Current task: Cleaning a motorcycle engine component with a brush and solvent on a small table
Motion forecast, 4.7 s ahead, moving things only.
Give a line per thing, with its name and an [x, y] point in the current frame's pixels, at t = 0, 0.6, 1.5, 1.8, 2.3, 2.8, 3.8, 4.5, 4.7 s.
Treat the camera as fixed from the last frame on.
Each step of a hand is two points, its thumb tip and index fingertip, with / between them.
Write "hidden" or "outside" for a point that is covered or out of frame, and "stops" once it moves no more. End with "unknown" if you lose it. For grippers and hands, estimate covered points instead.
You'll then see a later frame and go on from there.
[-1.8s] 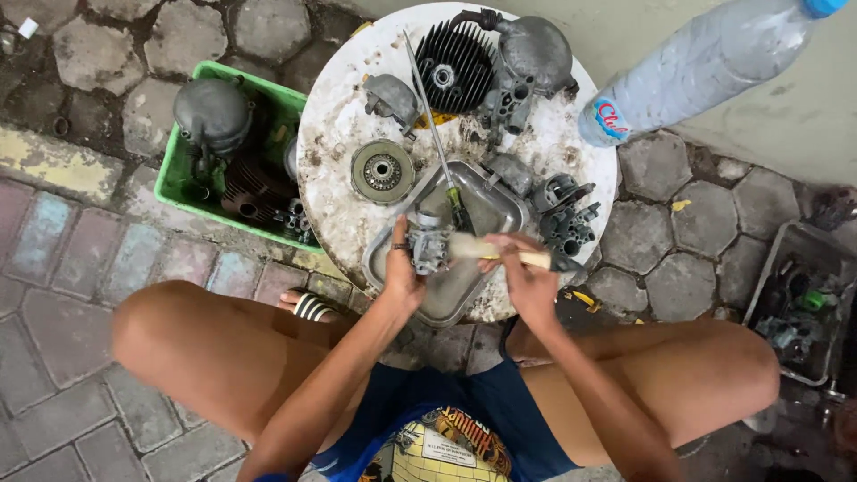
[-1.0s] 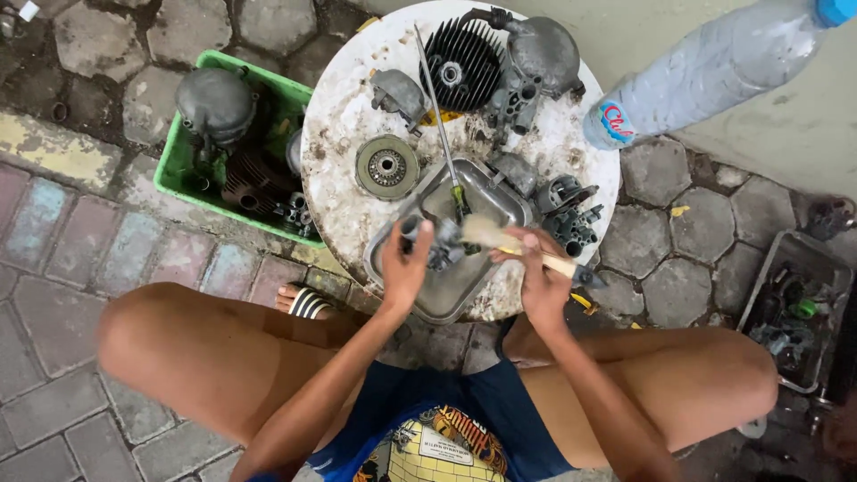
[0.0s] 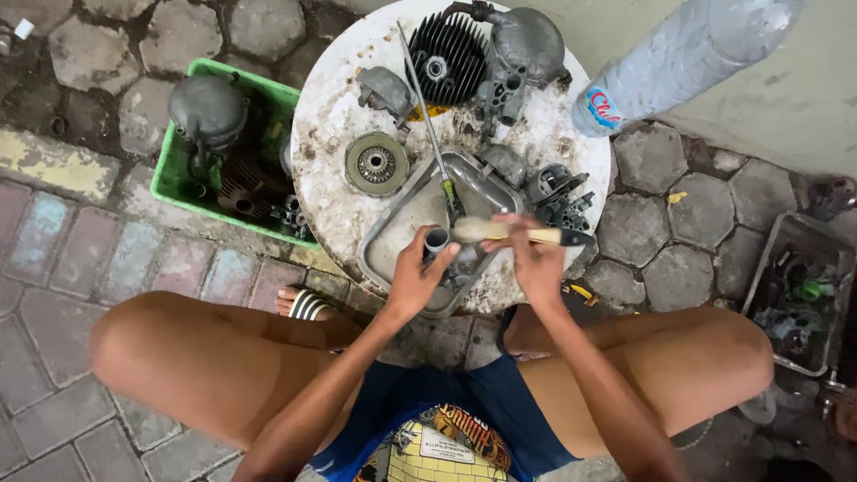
silver carburetor body: [447, 254] [411, 238] [426, 242] [422, 239] [406, 234] [411, 239] [414, 226] [433, 229] [444, 232]
wooden paintbrush with black tip: [522, 234] [479, 266] [507, 234] [514, 235] [510, 249] [510, 242] [499, 259] [512, 249] [480, 249]
left hand: [453, 244]/[449, 233] [381, 209]/[396, 223] [406, 214]/[414, 239] [399, 202]/[400, 220] [386, 206]/[396, 228] [387, 214]/[405, 228] [395, 210]/[394, 220] [419, 222]/[407, 221] [424, 233]/[414, 227]
right hand: [518, 228]/[504, 222] [469, 264]/[463, 257] [501, 225]/[487, 225] [510, 228]/[500, 228] [507, 245]/[499, 246] [503, 239]/[493, 239] [485, 251]/[479, 245] [496, 239]/[486, 216] [455, 254]/[463, 211]

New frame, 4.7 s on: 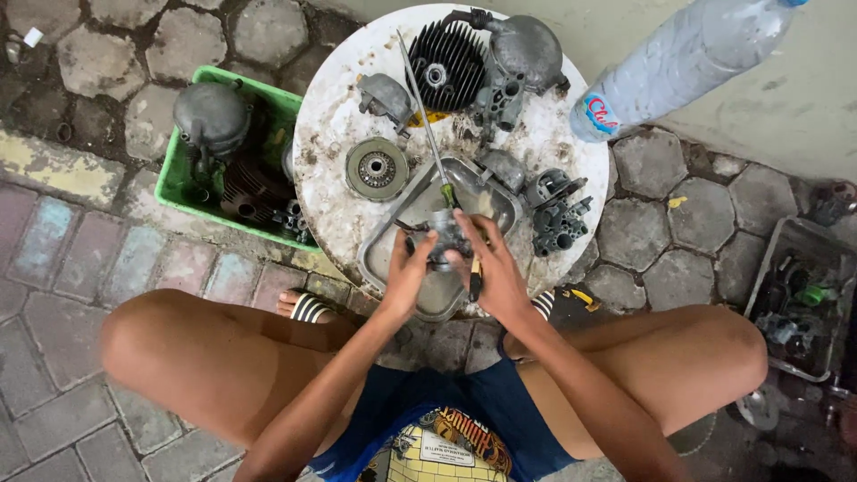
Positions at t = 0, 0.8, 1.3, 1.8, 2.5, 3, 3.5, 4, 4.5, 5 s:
silver carburetor body: [443, 238] [434, 247] [404, 232] [408, 234] [425, 248] [433, 260] [425, 247] stops
wooden paintbrush with black tip: [478, 254] [480, 254] [487, 239] [476, 273] [501, 259] [496, 262] [489, 262] [490, 260] [501, 259] [500, 247]
left hand: [423, 240]/[414, 233] [409, 226]/[426, 228] [370, 194]/[406, 210] [382, 212]/[393, 223] [396, 223]/[402, 222] [420, 235]/[435, 236] [407, 236]/[400, 228] [389, 228]/[399, 234] [381, 225]/[392, 229] [410, 239]/[385, 232]
right hand: [453, 260]/[461, 218] [461, 244]/[449, 220] [475, 234]/[467, 207] [470, 268]/[468, 275] [500, 245]/[483, 270] [481, 250]/[481, 278] [482, 256]/[482, 302] [485, 248]/[473, 269] [497, 247]/[484, 276] [494, 236]/[479, 274]

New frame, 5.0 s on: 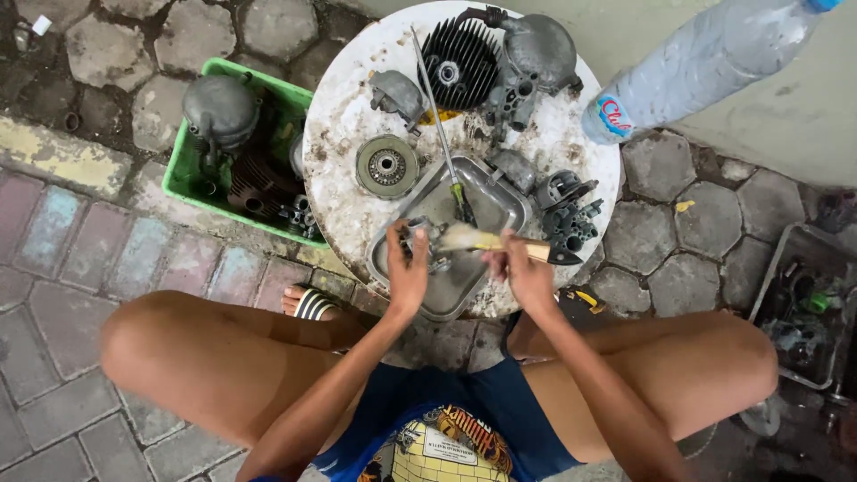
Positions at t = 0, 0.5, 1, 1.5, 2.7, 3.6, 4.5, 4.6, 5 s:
silver carburetor body: [428, 244] [454, 253] [445, 255] [427, 245] [429, 234] [436, 232] [410, 229] [408, 225] [418, 230]
wooden paintbrush with black tip: [510, 246] [528, 241] [520, 245] [497, 260] [492, 277] [493, 268] [512, 263] [489, 274] [504, 262]
left hand: [420, 237]/[393, 228] [452, 241]/[451, 230] [445, 238]/[448, 234] [399, 205]/[412, 208] [399, 216]/[436, 232] [403, 209]/[425, 223] [384, 197]/[404, 218] [380, 210]/[381, 221] [418, 219]/[407, 219]
right hand: [505, 236]/[488, 274] [522, 224]/[506, 256] [515, 229]/[505, 262] [486, 257]/[483, 278] [485, 275]/[481, 280] [483, 252]/[487, 286] [506, 250]/[508, 291] [480, 271]/[476, 287] [509, 254]/[485, 271]

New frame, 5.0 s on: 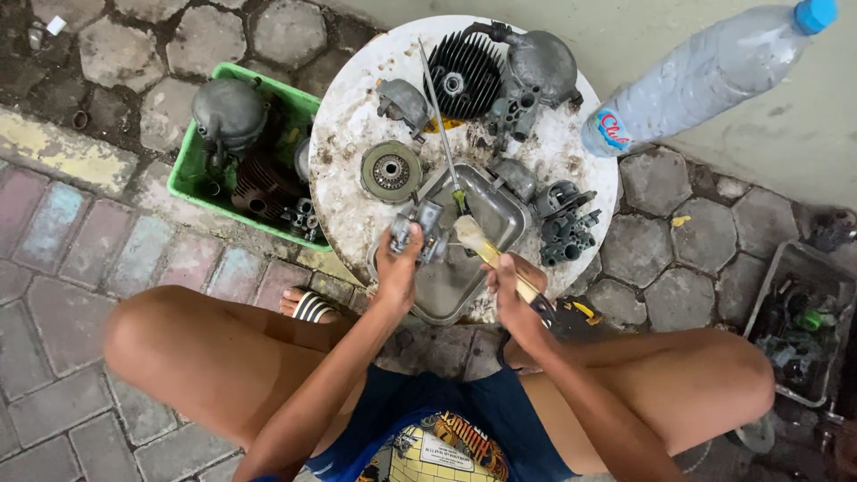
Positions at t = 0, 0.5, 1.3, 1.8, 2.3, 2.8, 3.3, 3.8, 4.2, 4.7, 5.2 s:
silver carburetor body: [420, 233] [431, 247] [441, 261] [450, 273] [447, 268] [438, 250] [426, 235] [420, 231] [426, 230] [422, 229] [415, 227]
wooden paintbrush with black tip: [503, 266] [500, 269] [499, 266] [496, 272] [496, 271] [511, 275] [483, 293] [466, 303] [462, 292] [481, 299] [478, 291]
left hand: [421, 222]/[409, 223] [431, 235]/[420, 234] [420, 242]/[433, 246] [437, 243]/[440, 230] [421, 243]/[435, 238] [428, 241]/[426, 246] [420, 213]/[412, 231] [418, 224]/[420, 233] [400, 221]/[424, 227] [408, 214]/[423, 223] [395, 224]/[412, 226]
right hand: [509, 258]/[485, 275] [495, 253]/[481, 283] [495, 246]/[473, 277] [487, 257]/[474, 291] [482, 271]/[482, 279] [509, 255]/[499, 293] [481, 286]/[488, 304] [453, 298]/[456, 291] [455, 308]/[462, 308] [469, 294]/[480, 307] [466, 290]/[459, 291]

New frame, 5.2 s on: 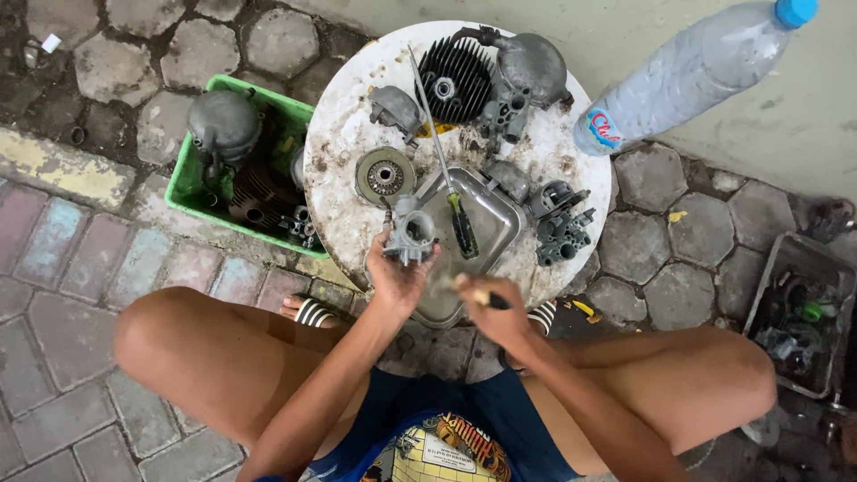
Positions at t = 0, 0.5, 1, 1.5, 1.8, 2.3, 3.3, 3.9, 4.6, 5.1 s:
silver carburetor body: [410, 232] [428, 253] [439, 258] [446, 258] [444, 258] [445, 257] [432, 250] [430, 254] [435, 256] [428, 244]
wooden paintbrush with black tip: [474, 293] [493, 286] [499, 277] [495, 284] [509, 277] [494, 303] [504, 275] [494, 296] [502, 282] [481, 286]
left hand: [390, 229]/[407, 230] [414, 248]/[423, 247] [429, 249]/[435, 247] [438, 245]/[434, 238] [434, 245]/[430, 234] [435, 239]/[427, 225] [419, 231]/[414, 226] [429, 237]/[424, 231] [433, 238]/[411, 238] [426, 240]/[402, 228]
right hand: [463, 292]/[455, 294] [487, 267]/[478, 299] [489, 260]/[482, 298] [480, 268]/[469, 297] [502, 261]/[476, 304] [471, 284]/[474, 312] [506, 250]/[479, 295] [483, 277]/[468, 310] [486, 268]/[482, 294] [473, 282]/[473, 304]

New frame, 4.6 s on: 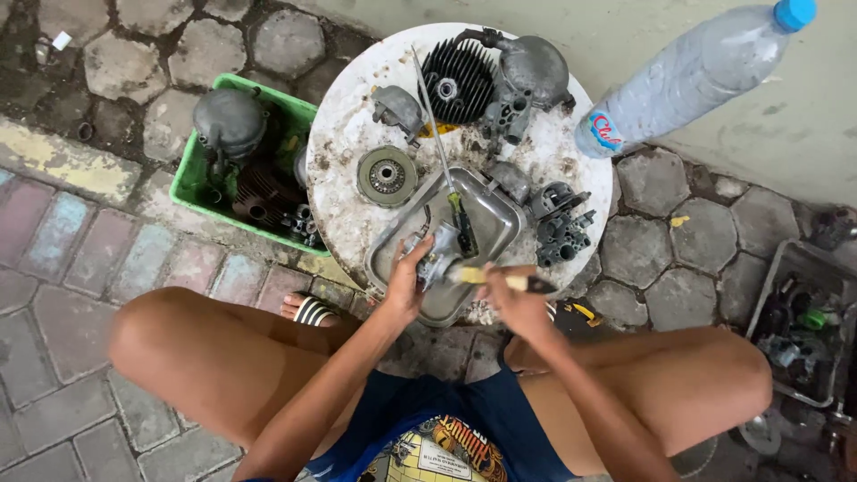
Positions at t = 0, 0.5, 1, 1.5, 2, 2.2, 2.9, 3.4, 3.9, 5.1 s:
silver carburetor body: [435, 254] [428, 242] [430, 250] [435, 251] [442, 259] [439, 257] [439, 254] [438, 256] [437, 262] [439, 271]
wooden paintbrush with black tip: [501, 280] [480, 285] [518, 261] [509, 265] [507, 275] [506, 270] [507, 272] [527, 265] [522, 270] [526, 276]
left hand: [432, 236]/[411, 236] [426, 238]/[402, 226] [437, 247]/[417, 231] [436, 246]/[424, 224] [453, 258]/[441, 236] [441, 250]/[429, 229] [438, 244]/[431, 229] [401, 229]/[438, 247] [407, 232]/[448, 244] [453, 264]/[440, 242]
right hand: [485, 266]/[480, 292] [472, 281]/[472, 302] [515, 258]/[509, 271] [504, 251]/[490, 279] [499, 257]/[489, 287] [504, 258]/[490, 289] [501, 257]/[496, 292] [530, 249]/[508, 284] [524, 258]/[504, 298] [513, 267]/[511, 309]

